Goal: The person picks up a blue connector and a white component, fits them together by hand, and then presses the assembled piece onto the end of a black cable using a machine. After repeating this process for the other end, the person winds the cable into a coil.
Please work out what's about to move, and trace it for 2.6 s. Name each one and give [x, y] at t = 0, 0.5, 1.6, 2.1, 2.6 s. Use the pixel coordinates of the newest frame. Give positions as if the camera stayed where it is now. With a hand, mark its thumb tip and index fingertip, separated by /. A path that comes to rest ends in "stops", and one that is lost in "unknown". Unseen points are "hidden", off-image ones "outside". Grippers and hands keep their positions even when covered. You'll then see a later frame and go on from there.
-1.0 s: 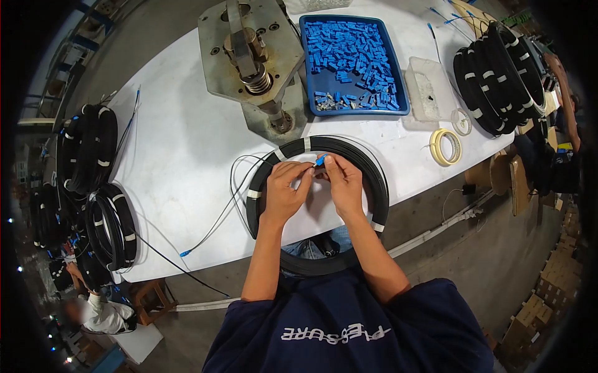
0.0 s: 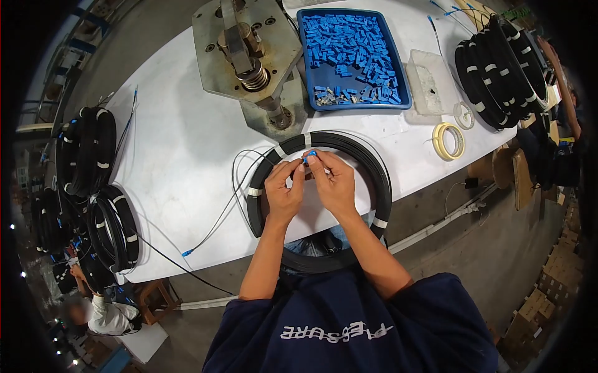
small blue connector: [309, 155] [313, 157] [311, 154] [278, 164] [278, 166]
left hand: [303, 168]/[304, 161] [305, 168]/[306, 161] [295, 163]/[285, 148] [276, 166]/[279, 158] [281, 168]/[276, 158]
right hand: [310, 158]/[305, 152] [314, 159]/[308, 155] [309, 160]/[302, 154] [287, 173]/[282, 165] [288, 171]/[286, 163]

